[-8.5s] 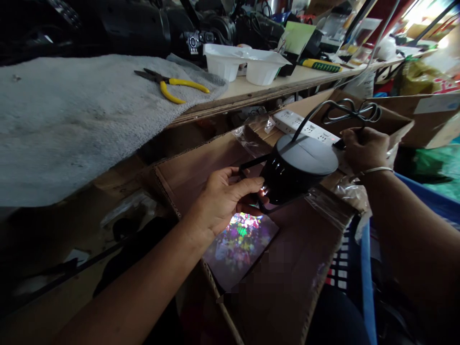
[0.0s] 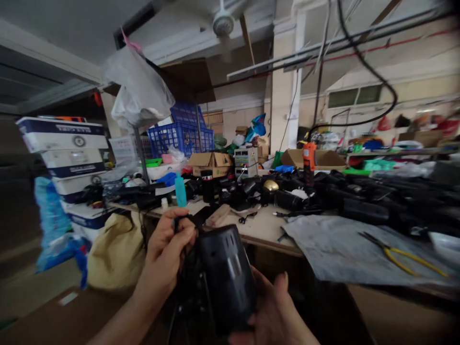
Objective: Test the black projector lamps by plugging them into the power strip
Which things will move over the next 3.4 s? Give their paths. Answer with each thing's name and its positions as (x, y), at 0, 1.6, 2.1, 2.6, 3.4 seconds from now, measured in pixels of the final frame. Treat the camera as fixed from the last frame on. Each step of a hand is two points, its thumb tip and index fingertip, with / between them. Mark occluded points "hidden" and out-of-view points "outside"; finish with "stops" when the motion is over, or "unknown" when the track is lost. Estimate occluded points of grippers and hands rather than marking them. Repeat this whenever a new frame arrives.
black projector lamp: (226, 278) (98, 291) (109, 289) (118, 287) (116, 285)
left hand: (193, 225)/(185, 212) (80, 309)/(106, 298) unknown

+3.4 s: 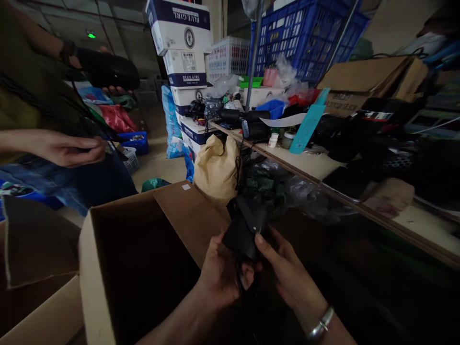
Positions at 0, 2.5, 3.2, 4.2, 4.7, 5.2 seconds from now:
black projector lamp: (246, 228) (227, 195) (190, 159) (112, 143) outside (103, 37)
right hand: (255, 236)/(252, 224) (225, 215)/(255, 173) (221, 178)/(232, 151) (157, 108)/(176, 9) unknown

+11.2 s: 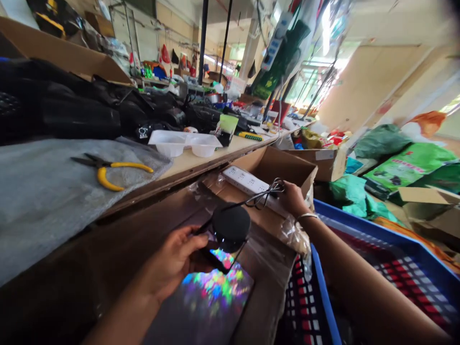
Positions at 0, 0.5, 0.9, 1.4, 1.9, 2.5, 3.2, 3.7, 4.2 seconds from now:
black projector lamp: (230, 230) (231, 226) (228, 224) (232, 224) (234, 226) (235, 225) (237, 227) (236, 233) (236, 253)
left hand: (214, 238)/(209, 233) (211, 236)/(209, 240) (206, 235)/(203, 233) (206, 236)/(205, 235) (207, 238)/(206, 239) (207, 239)/(209, 237) (208, 240)/(208, 240) (210, 244)/(206, 239) (235, 298)/(231, 257)
right hand: (279, 190)/(271, 189) (274, 189)/(273, 190) (273, 190)/(273, 190) (273, 191)/(272, 190) (272, 190)/(273, 191) (272, 190)/(276, 192) (272, 190)/(275, 192) (273, 190)/(275, 193) (299, 260)/(285, 226)

